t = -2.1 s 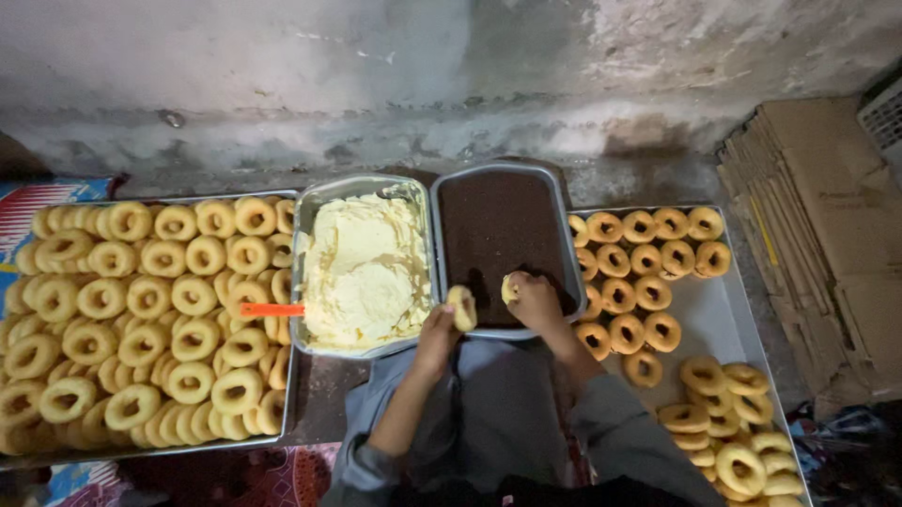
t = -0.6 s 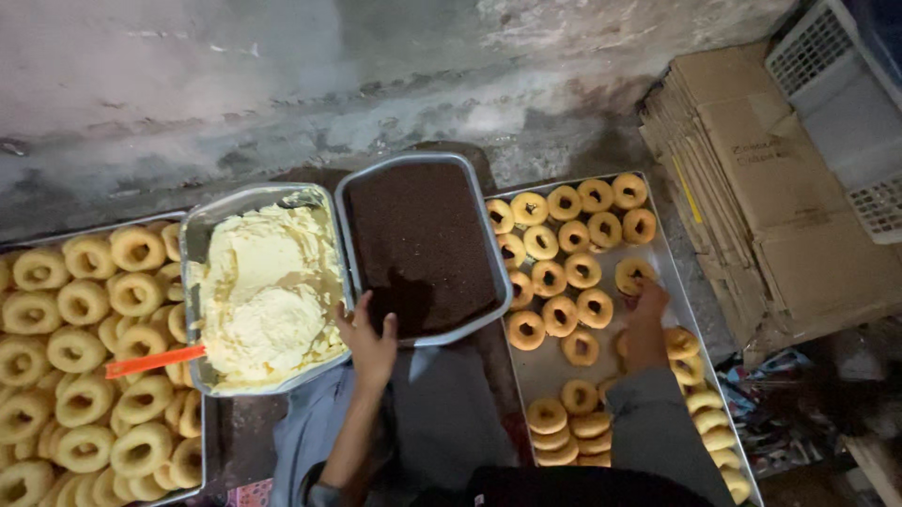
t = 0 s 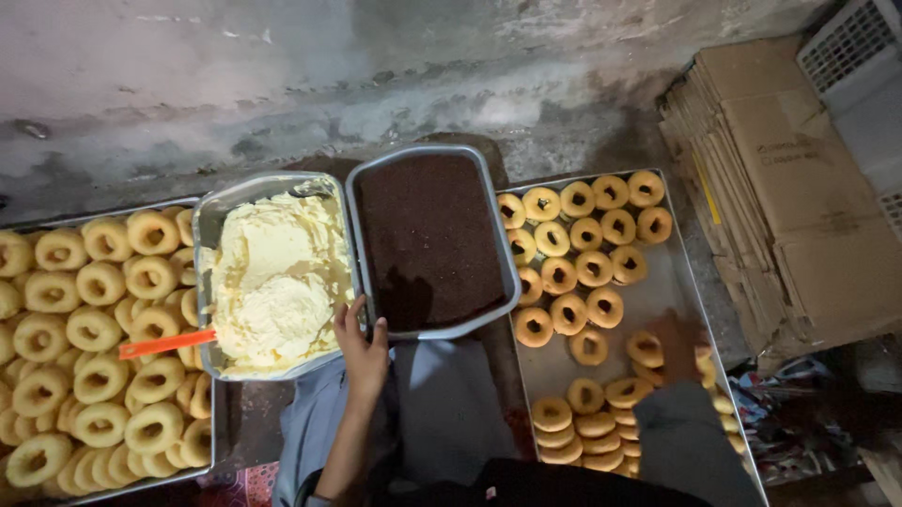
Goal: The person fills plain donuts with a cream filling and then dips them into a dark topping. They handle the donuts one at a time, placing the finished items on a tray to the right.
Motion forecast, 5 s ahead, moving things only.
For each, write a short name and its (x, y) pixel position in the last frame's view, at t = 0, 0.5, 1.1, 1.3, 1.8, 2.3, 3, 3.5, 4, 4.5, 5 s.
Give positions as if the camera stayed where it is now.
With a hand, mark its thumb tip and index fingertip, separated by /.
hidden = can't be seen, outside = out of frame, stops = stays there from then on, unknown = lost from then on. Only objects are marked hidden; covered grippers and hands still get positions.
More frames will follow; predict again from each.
golden ring donut: hidden (636, 327) (305, 354) (264, 369) (239, 352) (256, 332) (273, 359) (423, 278) (455, 278) (402, 268) (625, 281)
golden ring donut: hidden hidden (281, 383) (243, 386) (242, 370) (266, 365) (285, 363) (365, 330) (401, 276) (395, 295) hidden
golden ring donut: (645, 348) (633, 360) (620, 323) stops
left hand: (381, 320)/(361, 298) (396, 351)/(395, 329) (245, 385)/(261, 354) (206, 385)/(231, 359) (214, 370)/(239, 349) (233, 370)/(255, 348) (258, 359)/(283, 337) (344, 330)/(362, 318) (397, 285)/(398, 282) (384, 284)/(399, 270) (427, 290)/(413, 263)
right hand: (667, 304)/(673, 301) (671, 305)/(688, 296) (303, 375)/(295, 342) (263, 394)/(244, 374) (237, 382)/(216, 366) (253, 363)/(236, 347) (281, 387)/(259, 372) (419, 294)/(415, 277) (469, 277)/(461, 270) (406, 286)/(413, 261) (612, 299)/(617, 287)

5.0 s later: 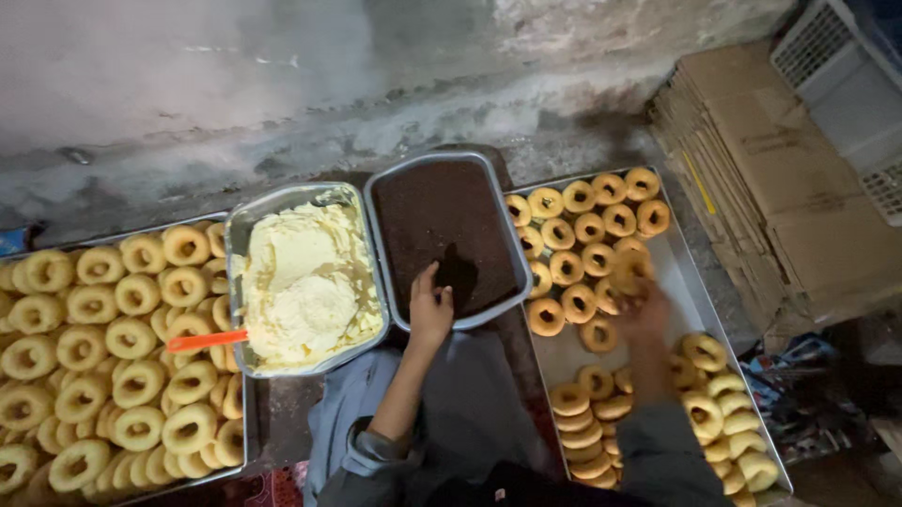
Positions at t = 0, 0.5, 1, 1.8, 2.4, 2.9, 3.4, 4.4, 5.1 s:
golden ring donut: (630, 270) (665, 262) (648, 248) stops
golden ring donut: (599, 334) (599, 334) (599, 334) (566, 348) (458, 381) (352, 398) (287, 385) (277, 382) (281, 380)
golden ring donut: (627, 313) (627, 313) (627, 313) (582, 354) (497, 376) (349, 399) (285, 314) (262, 370) (293, 324)
left hand: (447, 287)/(432, 262) (412, 310)/(412, 297) (411, 318)/(409, 305) (431, 374)/(434, 363) (433, 393)/(433, 377) (321, 389)/(350, 374) (254, 401)/(273, 376) (247, 394)/(270, 364) (245, 397)/(268, 368)
right hand: (620, 286)/(624, 276) (676, 254)/(675, 256) (647, 279)/(656, 275) (575, 339)/(586, 328) (501, 360)/(492, 350) (347, 400)/(343, 383) (292, 333)/(276, 330) (278, 397)/(261, 388) (292, 346)/(279, 336)

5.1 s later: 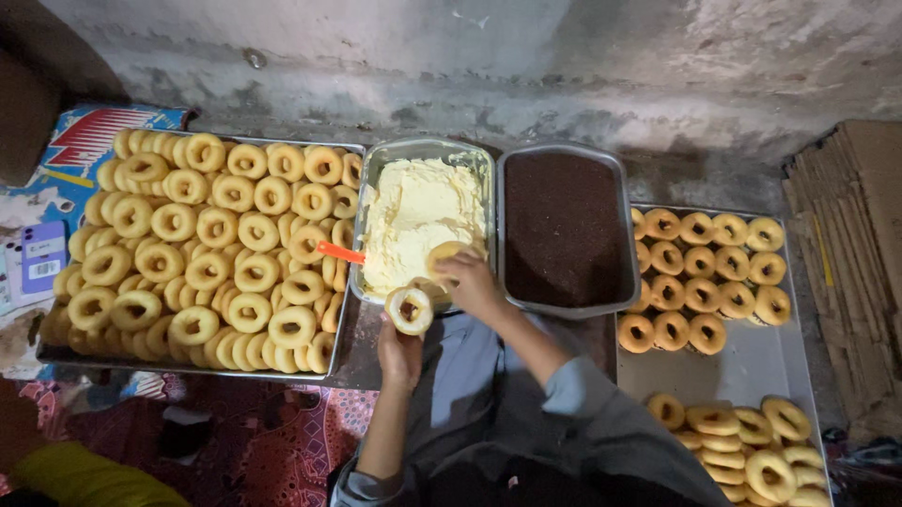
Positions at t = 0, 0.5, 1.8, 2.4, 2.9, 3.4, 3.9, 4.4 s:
golden ring donut: (410, 310) (482, 310) (589, 282) hidden hidden hidden hidden hidden
golden ring donut: (450, 262) (489, 287) (590, 266) (764, 354) (743, 338) stops
golden ring donut: hidden hidden (736, 422) (736, 422) (684, 416) (619, 409) (538, 400) (403, 364)
golden ring donut: (664, 411) (664, 411) (664, 411) (664, 411) (664, 411) (577, 387) (499, 365) (401, 327)
left hand: (382, 313)/(403, 295) (465, 302)/(482, 291) (571, 272)/(580, 267) (524, 277)/(528, 280) (529, 273)/(534, 274) (507, 308)/(515, 310) (493, 350)/(512, 355) (369, 330)/(397, 320)
right hand: (443, 281)/(436, 268) (501, 304)/(498, 287) (627, 270)/(624, 259) (784, 347)/(778, 344) (709, 382)/(722, 379) (642, 416)/(653, 399) (531, 379)/(525, 356) (419, 379)/(417, 355)

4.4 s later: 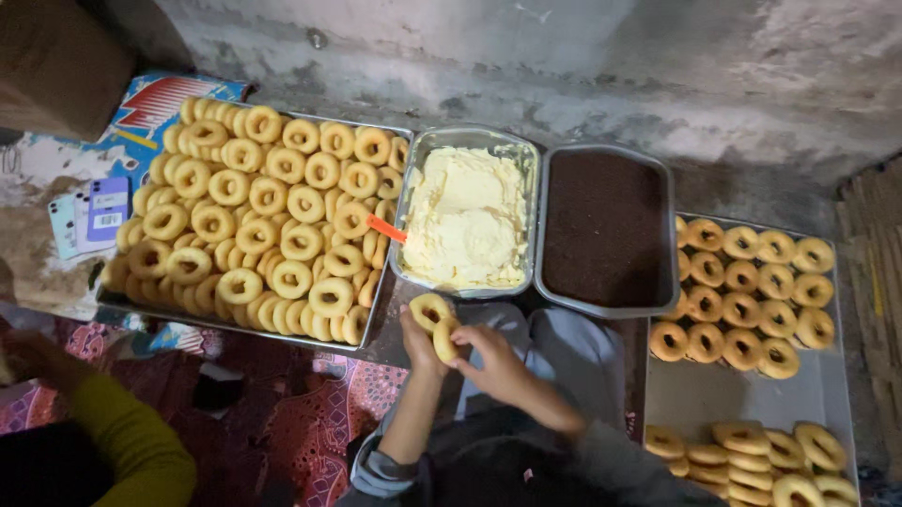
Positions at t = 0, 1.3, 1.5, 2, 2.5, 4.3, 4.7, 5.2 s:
golden ring donut: (448, 339) (497, 246) (454, 286) (491, 245) (531, 273) (813, 365) (850, 390) (818, 342)
golden ring donut: (430, 313) (443, 294) (438, 301) (434, 294) (476, 298) hidden hidden hidden
left hand: (405, 309)/(433, 302) (418, 290)/(442, 276) (419, 288)/(447, 273) (410, 288)/(433, 277) (460, 286)/(484, 280) (587, 280)/(584, 269) (539, 290)/(537, 278) (540, 287)/(538, 275)
right hand: (454, 360)/(455, 335) (490, 265)/(483, 251) (462, 305)/(455, 290) (487, 259)/(479, 250) (524, 294)/(520, 277) (811, 367)/(815, 362) (857, 387)/(844, 387) (844, 452)/(822, 449)

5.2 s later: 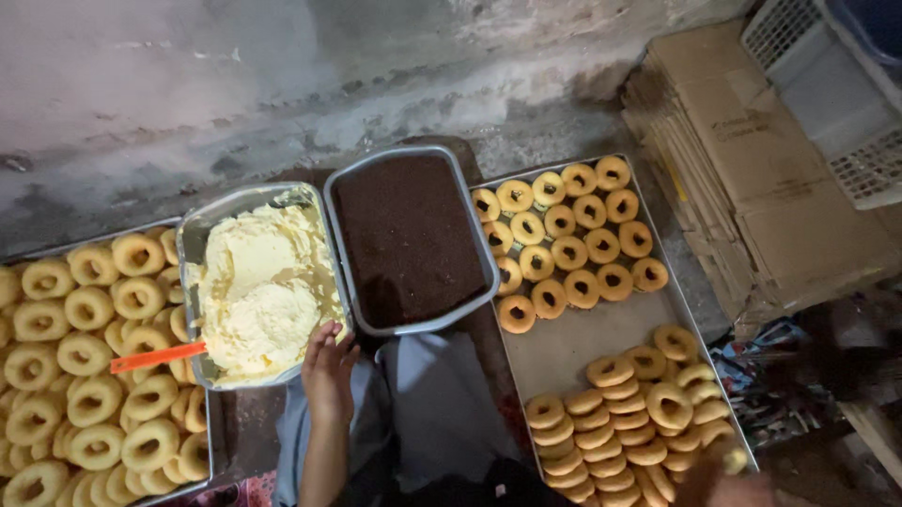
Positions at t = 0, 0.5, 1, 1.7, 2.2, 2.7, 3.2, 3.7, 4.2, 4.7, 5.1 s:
golden ring donut: hidden hidden hidden (532, 361) (339, 361) (252, 336) (252, 327) (263, 328) (240, 379) (257, 365) (423, 296)
golden ring donut: hidden hidden hidden hidden (305, 401) (228, 398) (229, 391) (241, 386) (235, 384) (260, 380) (370, 310)
left hand: (329, 341)/(330, 326) (279, 371)/(288, 352) (268, 391)/(280, 371) (336, 417)/(347, 398) (277, 404)/(306, 385) (199, 413)/(217, 385) (196, 402)/(217, 377) (214, 397)/(235, 372) (223, 395)/(239, 372) (235, 381)/(259, 357) (363, 312)/(366, 305)
right hand: (667, 344)/(655, 348) (670, 430)/(650, 432) (674, 446)/(682, 457) (536, 382)/(524, 353) (336, 390)/(329, 354) (240, 367)/(219, 354) (231, 358)/(217, 350) (243, 357)/(231, 346) (234, 407)/(223, 394) (258, 379)/(248, 367) (415, 296)/(415, 286)

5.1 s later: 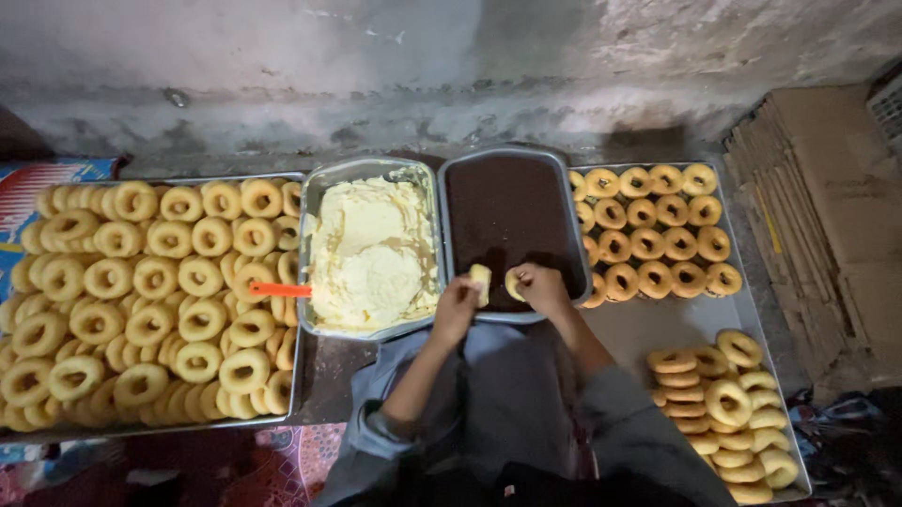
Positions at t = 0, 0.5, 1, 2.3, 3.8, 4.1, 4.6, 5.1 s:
golden ring donut: (517, 284) (514, 263) (545, 271) (588, 318) stops
golden ring donut: hidden hidden hidden (623, 320) (366, 271) (347, 292) (395, 295) (526, 269)
golden ring donut: hidden hidden hidden hidden (342, 330) (348, 335) (379, 322) (498, 279)
left hand: (474, 285)/(474, 279) (475, 272)/(484, 265) (504, 278)/(504, 272) (505, 328)/(500, 308) (317, 334)/(336, 314) (319, 332)/(338, 318) (353, 325)/(373, 310) (497, 291)/(494, 280)
right hand: (518, 281)/(517, 272) (520, 267)/(519, 253) (560, 275)/(557, 260) (631, 320)/(628, 318) (367, 292)/(354, 281) (360, 314)/(344, 307) (400, 318)/(388, 302) (533, 269)/(531, 259)

